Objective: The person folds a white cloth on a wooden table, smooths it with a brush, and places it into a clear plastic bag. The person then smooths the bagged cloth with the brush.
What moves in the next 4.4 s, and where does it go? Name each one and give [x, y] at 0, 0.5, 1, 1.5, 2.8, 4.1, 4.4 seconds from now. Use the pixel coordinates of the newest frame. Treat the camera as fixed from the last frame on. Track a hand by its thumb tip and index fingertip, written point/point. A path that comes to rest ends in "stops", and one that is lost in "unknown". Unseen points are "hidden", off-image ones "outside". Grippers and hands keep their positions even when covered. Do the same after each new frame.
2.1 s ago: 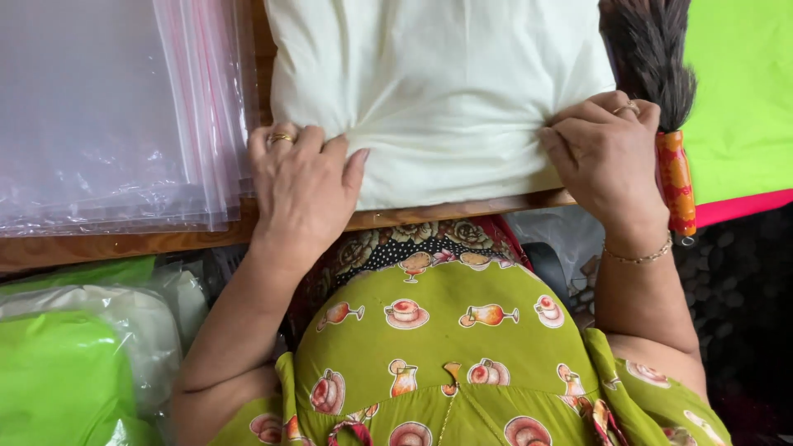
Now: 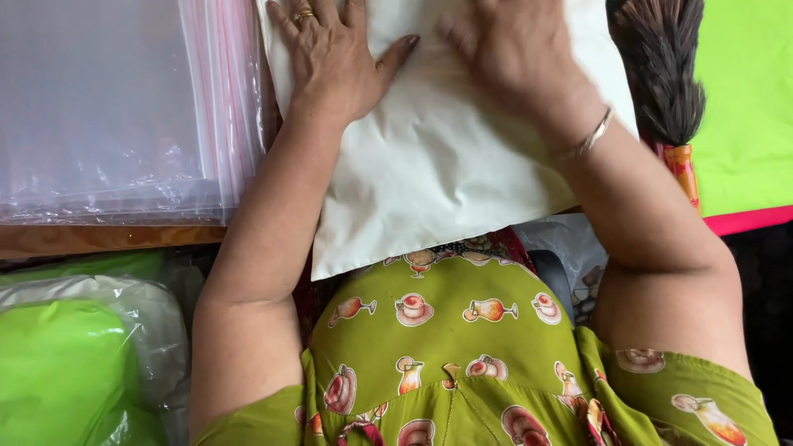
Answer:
white cloth cushion: [446, 118] [452, 118] [463, 117] [462, 100] stops
feather duster with orange handle: [667, 93] [667, 93] [664, 68] [544, 66] [436, 93] [560, 82] [682, 66]
left hand: [416, 38]/outside [431, 46]/outside [439, 139]/[388, 61] [451, 131]/[425, 78] [447, 141]/[409, 80] [439, 154]/[404, 70] [454, 156]/[419, 76]
right hand: [418, 63]/outside [547, 78]/[586, 13] [641, 80]/[683, 53] [585, 111]/[576, 62] [526, 147]/[497, 102] [619, 146]/[604, 104] [712, 105]/[708, 50]

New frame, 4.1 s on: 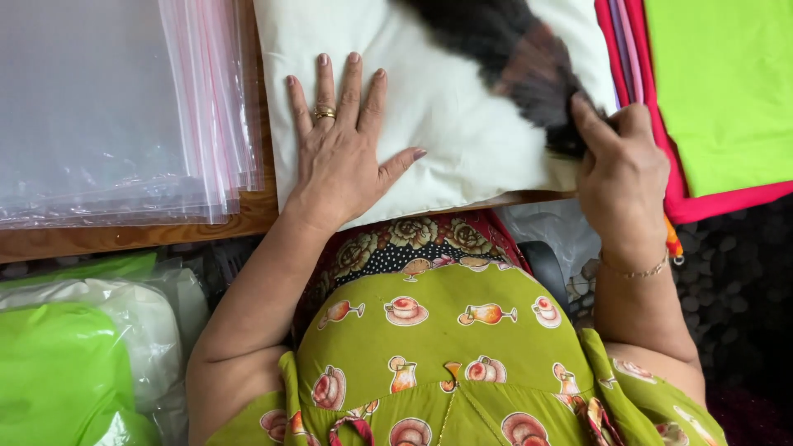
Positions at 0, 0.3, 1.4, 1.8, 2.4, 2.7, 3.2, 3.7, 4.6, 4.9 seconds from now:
white cloth cushion: [436, 93] [436, 93] [388, 92] [411, 94] [430, 95] [442, 95] [434, 97] stops
feather duster with orange handle: [539, 74] [660, 54] [636, 100] [636, 100] [636, 100] [636, 100] [693, 56] [612, 63] [441, 93] [615, 65]
left hand: [422, 151]/[383, 68] [436, 153]/[398, 74] [567, 20]/[480, 44] unknown
right hand: [603, 137]/[585, 95] [693, 92]/[686, 37] [497, 94]/[510, 95] [595, 29]/[567, 29] [582, 26]/outside [608, 67]/[645, 35] [676, 87]/[703, 45] [638, 92]/[626, 52] [543, 154]/[514, 115] [635, 106]/[628, 59]

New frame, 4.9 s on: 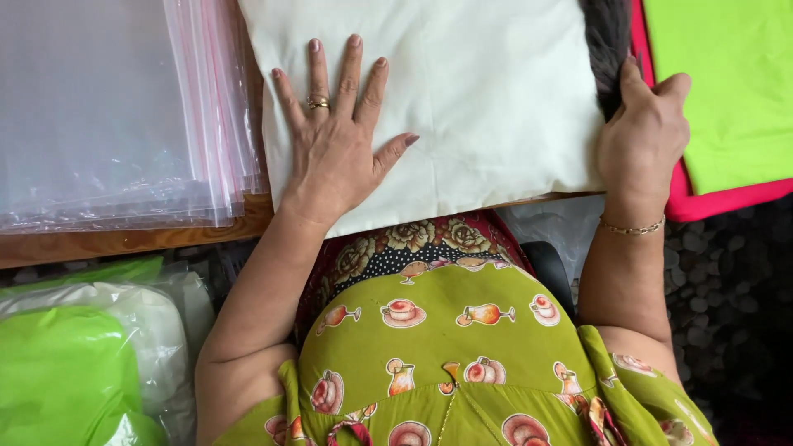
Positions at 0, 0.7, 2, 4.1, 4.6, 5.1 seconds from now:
white cloth cushion: [431, 99] [392, 88] [438, 81] [466, 64] [466, 76] [528, 46]
feather duster with orange handle: [610, 62] [596, 60] hidden hidden outside hidden
clear plastic zip bag: hidden hidden [51, 162] [51, 162] [51, 162] [139, 129]
left hand: [423, 140]/[387, 54] [408, 160]/[396, 133] [202, 82]/[133, 43] [359, 87]/[289, 45] [307, 47]/[273, 14] [305, 59]/[286, 47]
right hand: [633, 103]/[625, 56] [591, 92]/[621, 55] [536, 147]/[571, 82] [422, 4]/outside [421, 159]/[411, 41] [561, 1]/outside

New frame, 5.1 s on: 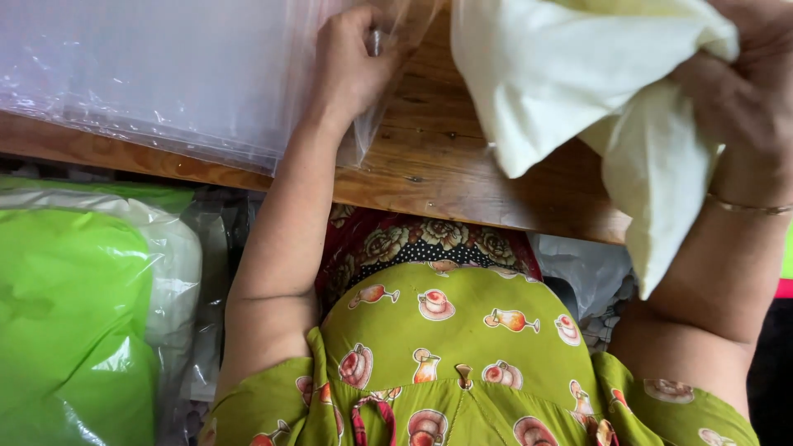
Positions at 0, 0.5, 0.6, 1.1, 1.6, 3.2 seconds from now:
white cloth cushion: [613, 87] [570, 118] [562, 130] [558, 127] [559, 114] hidden
clear plastic zip bag: [254, 68] [249, 71] [253, 73] [283, 69] [360, 62] [391, 18]
left hand: [413, 46]/[399, 29] [434, 56]/[435, 47] [432, 56]/[437, 39] [427, 48]/[461, 7] [459, 108]/[507, 78] [544, 86]/outside
right hand: [669, 54]/[665, 45] [619, 114]/[596, 94] [581, 128]/[559, 116] [550, 127]/[537, 115] [548, 94]/[534, 72] unknown

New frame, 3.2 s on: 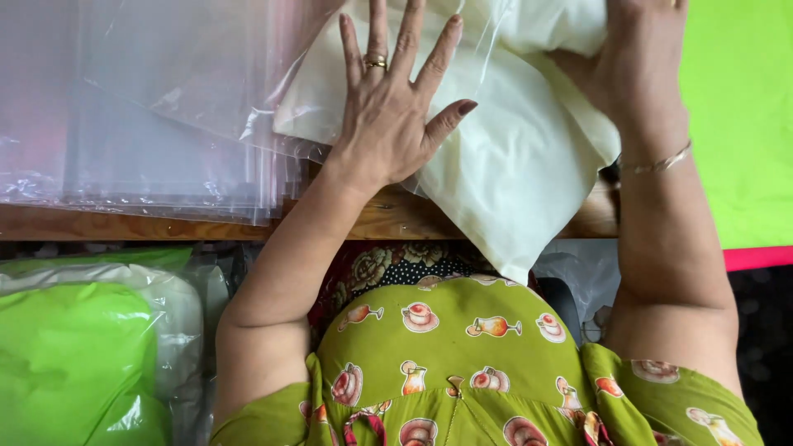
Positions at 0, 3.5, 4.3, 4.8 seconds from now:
white cloth cushion: hidden [412, 87] [347, 103] [329, 102]
clear plastic zip bag: [310, 74] [411, 97] [369, 106] [351, 110]
left hand: [469, 104]/[454, 17] [499, 64]/outside unknown

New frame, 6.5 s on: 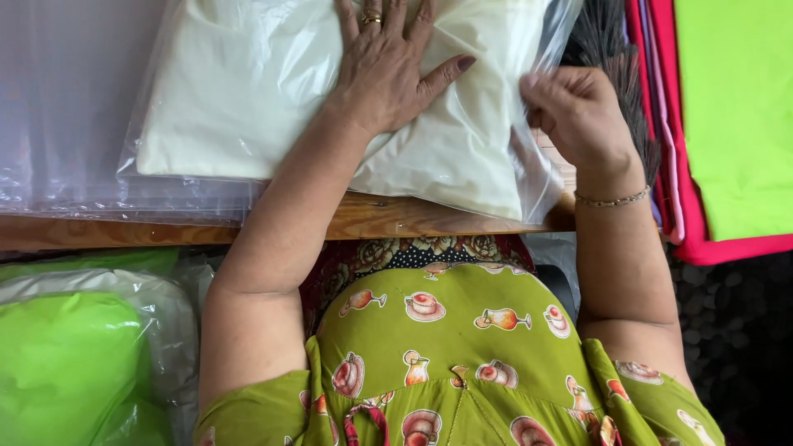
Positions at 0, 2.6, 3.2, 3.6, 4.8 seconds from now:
white cloth cushion: [341, 87] [401, 97] [400, 96] hidden [402, 105]
clear plastic zip bag: [353, 93] [413, 103] [412, 98] hidden [414, 107]
left hand: [467, 61]/outside [480, 52]/outside unknown
right hand: [526, 84]/[549, 121] [545, 101]/[648, 23] [447, 188]/[460, 120] [570, 118]/[582, 55] [607, 23]/[593, 35]

